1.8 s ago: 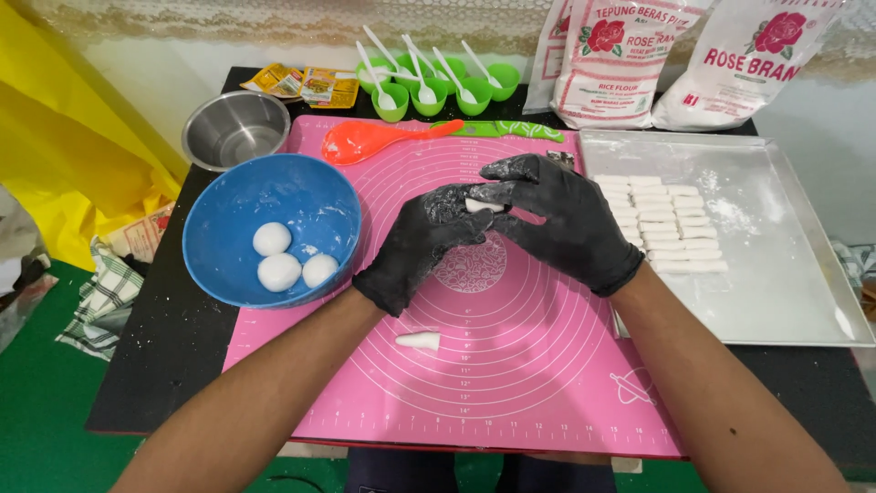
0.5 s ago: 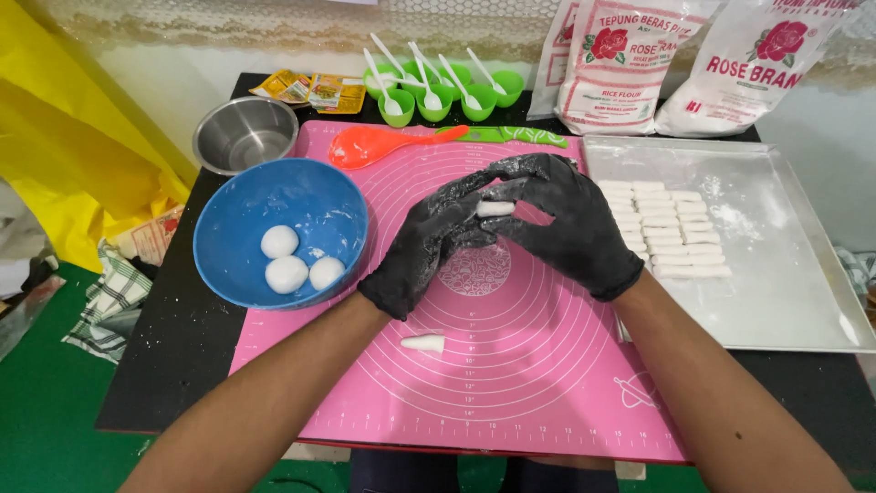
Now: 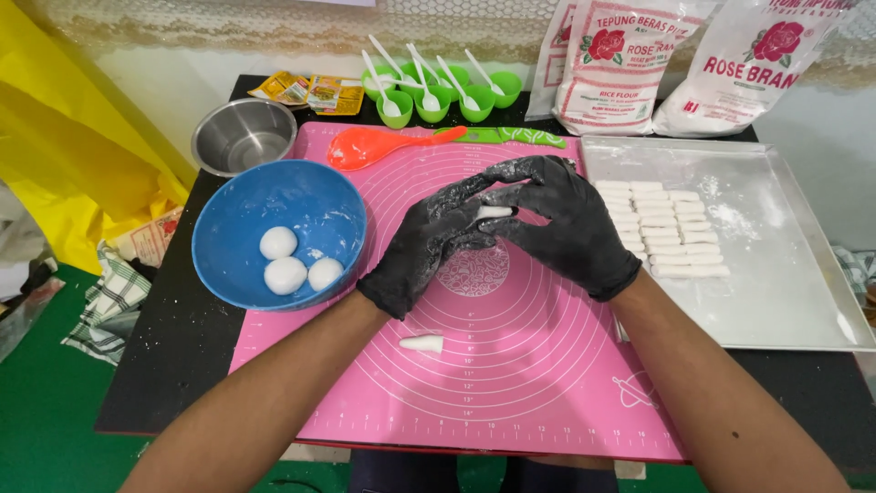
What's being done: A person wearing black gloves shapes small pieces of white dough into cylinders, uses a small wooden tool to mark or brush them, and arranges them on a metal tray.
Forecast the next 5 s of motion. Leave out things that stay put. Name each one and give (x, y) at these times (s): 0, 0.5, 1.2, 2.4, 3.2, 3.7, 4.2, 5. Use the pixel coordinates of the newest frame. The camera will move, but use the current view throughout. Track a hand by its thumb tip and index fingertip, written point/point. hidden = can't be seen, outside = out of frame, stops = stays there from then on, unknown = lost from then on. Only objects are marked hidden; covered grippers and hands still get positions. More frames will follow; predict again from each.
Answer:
left hand: (477, 200)/(485, 178) (480, 199)/(487, 180) (475, 196)/(479, 175) (481, 201)/(481, 169) (491, 219)/(482, 177) (487, 207)/(485, 174) (481, 205)/(479, 173) (492, 222)/(482, 192)
right hand: (487, 224)/(487, 194) (493, 217)/(494, 189) (489, 220)/(494, 186) (492, 220)/(492, 188) (486, 221)/(485, 195) (486, 225)/(487, 198) (482, 225)/(486, 186) (497, 214)/(503, 184)

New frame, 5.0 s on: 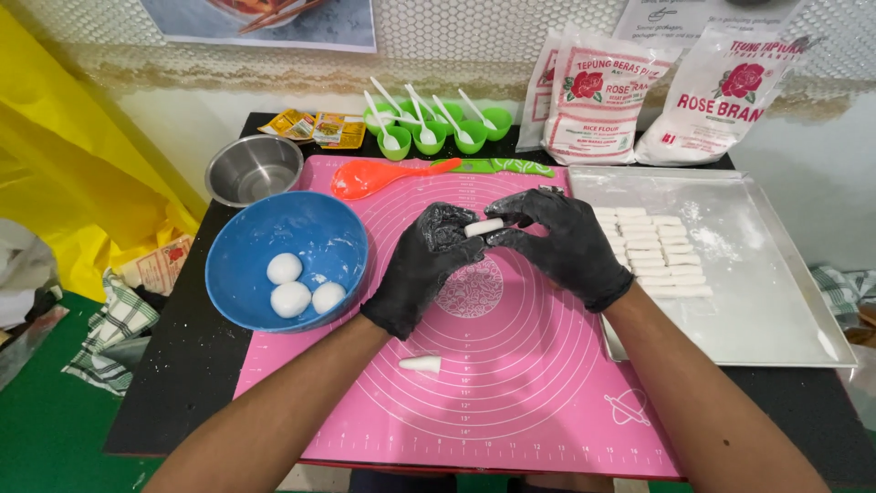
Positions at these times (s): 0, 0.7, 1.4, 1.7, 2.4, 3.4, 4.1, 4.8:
left hand: (484, 245)/(475, 217) (482, 240)/(469, 216) (479, 234)/(471, 215) (481, 235)/(472, 213) (479, 235)/(466, 201) (473, 232)/(479, 197) (474, 236)/(477, 197) (485, 238)/(488, 198)
right hand: (488, 238)/(493, 209) (487, 234)/(492, 209) (486, 239)/(490, 206) (487, 236)/(490, 207) (484, 239)/(490, 208) (482, 249)/(485, 219) (479, 251)/(484, 226) (480, 248)/(485, 212)

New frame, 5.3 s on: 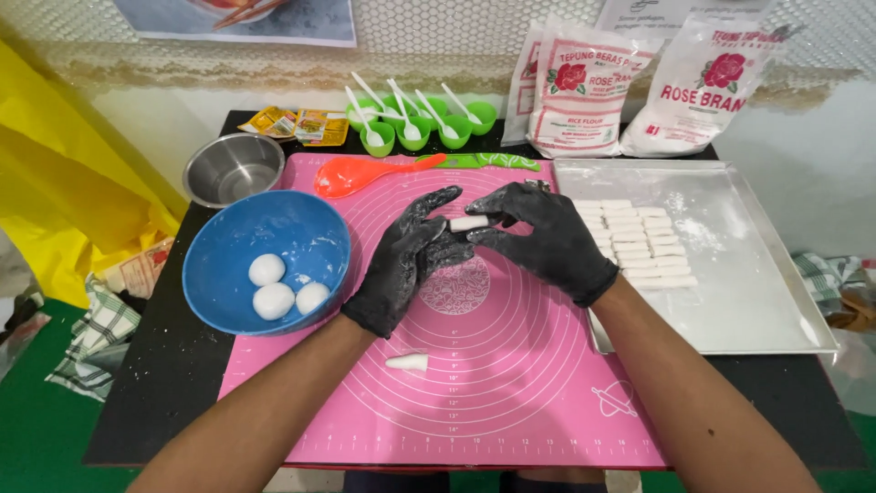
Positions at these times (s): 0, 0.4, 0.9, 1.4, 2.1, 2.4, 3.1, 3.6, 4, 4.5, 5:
white dough cylinder: (468, 222) (477, 228) (468, 236) (465, 236) (485, 233) (601, 233) (637, 283) (617, 280) (702, 278) (685, 297) (648, 298)
left hand: (445, 218)/(453, 186) (450, 222)/(463, 191) (444, 217)/(459, 194) (448, 219)/(457, 194) (446, 224)/(453, 201) (449, 219)/(453, 198) (452, 227)/(458, 204) (452, 225)/(458, 204) (456, 229)/(465, 208) stops
right hand: (471, 237)/(478, 204) (468, 245)/(467, 216) (466, 254)/(463, 226) (466, 248)/(467, 227) (475, 244)/(471, 223) (586, 242)/(585, 216) (639, 300)/(631, 269) (612, 296)/(614, 272) (703, 291)/(705, 267) (686, 309)/(683, 288) (656, 308)/(642, 298)

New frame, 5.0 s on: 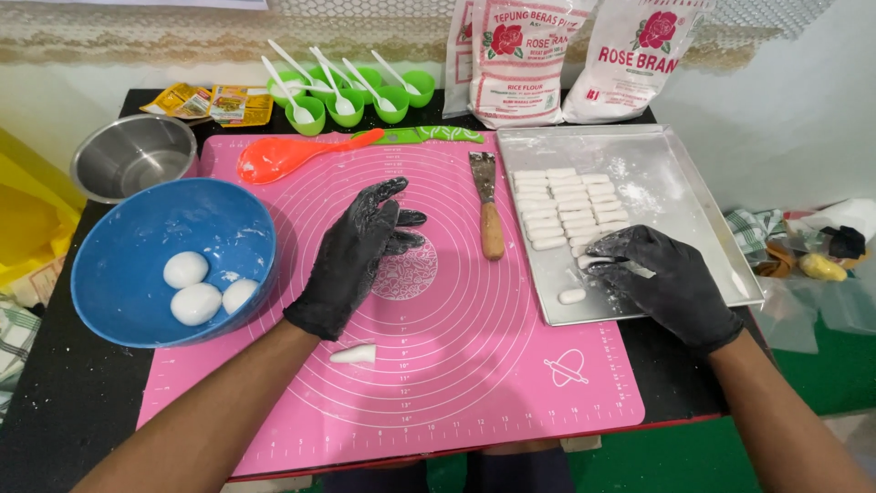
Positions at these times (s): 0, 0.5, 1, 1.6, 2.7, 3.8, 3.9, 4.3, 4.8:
right hand: (602, 271)/(588, 262) (610, 273)/(594, 253) (625, 280)/(593, 254) (623, 274)/(600, 255) (619, 269)/(613, 252) (614, 270)/(606, 263) (618, 267)/(609, 255) (587, 277)/(603, 263) (562, 227)/(560, 213)

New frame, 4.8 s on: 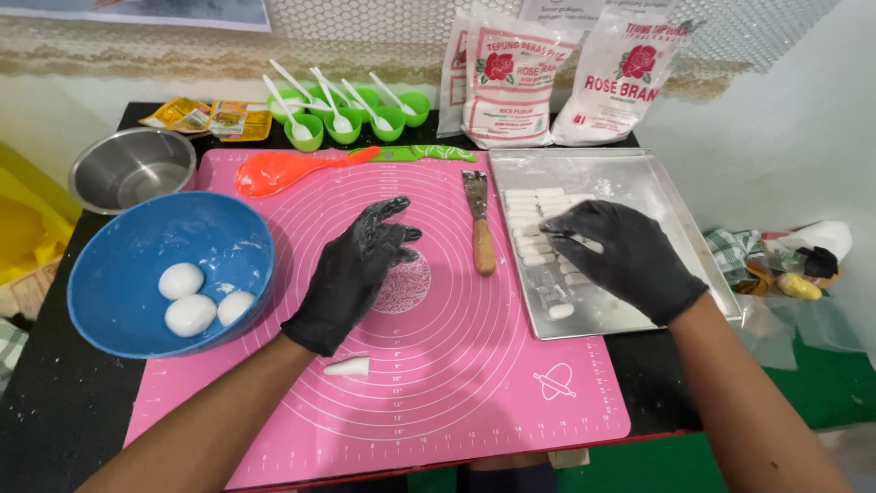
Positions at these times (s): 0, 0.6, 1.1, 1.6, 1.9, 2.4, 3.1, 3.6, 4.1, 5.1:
tapered white dough piece: (349, 367) (349, 367) (349, 367) (349, 367) (349, 367) (349, 367) (349, 367) (349, 367) (349, 367) (345, 385)
wooden-handled metal scraper: (480, 222) (480, 222) (473, 220) (405, 227) (390, 242) (384, 267) (370, 261) (363, 262) (369, 277) (360, 300)
left hand: (400, 229)/(402, 199) (355, 189)/(350, 164) (365, 199)/(355, 173) (338, 187)/(334, 158) (333, 183)/(328, 151) (334, 178)/(344, 160) (294, 179)/(328, 156) (293, 182)/(328, 157) (299, 191)/(315, 163) (298, 182)/(332, 162)
right hand: (552, 243)/(551, 229) (374, 325)/(370, 302) (493, 239)/(470, 232) (429, 211)/(404, 192) (381, 241)/(379, 206) (376, 268)/(375, 238) (364, 267)/(366, 231) (357, 267)/(352, 248) (364, 286)/(361, 266) (360, 311)/(352, 292)

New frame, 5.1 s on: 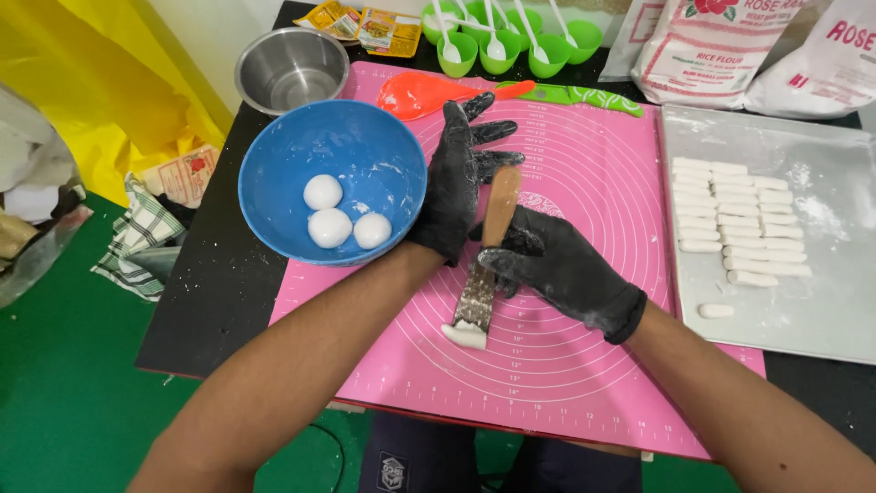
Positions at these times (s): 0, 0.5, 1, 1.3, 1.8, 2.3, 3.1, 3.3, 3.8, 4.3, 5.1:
tapered white dough piece: (465, 337) (464, 297) (432, 349) (437, 376) (461, 377) (491, 319) (535, 393) (507, 372) (530, 374) (596, 405) (627, 351)
wooden-handled metal scraper: (489, 252) (511, 223) (470, 267) (468, 286) (477, 288) (519, 233) (515, 307) (503, 283) (518, 286) (572, 320) (636, 267)
left hand: (451, 109)/(485, 92) (455, 110)/(478, 88) (442, 112)/(486, 93) (444, 110)/(489, 93) (446, 113)/(488, 93) (447, 112)/(488, 89) (446, 109)/(490, 94) (450, 111)/(494, 93) (455, 109)/(488, 97) (482, 123)/(507, 106) (491, 126)/(519, 110)
right hand: (487, 263)/(480, 240) (504, 226)/(502, 207) (470, 275)/(470, 267) (470, 293)/(459, 271) (477, 297)/(461, 276) (519, 243)/(506, 219) (515, 319)/(495, 303) (503, 296)/(483, 280) (519, 298)/(502, 281) (573, 335)/(543, 310) (634, 282)/(629, 283)

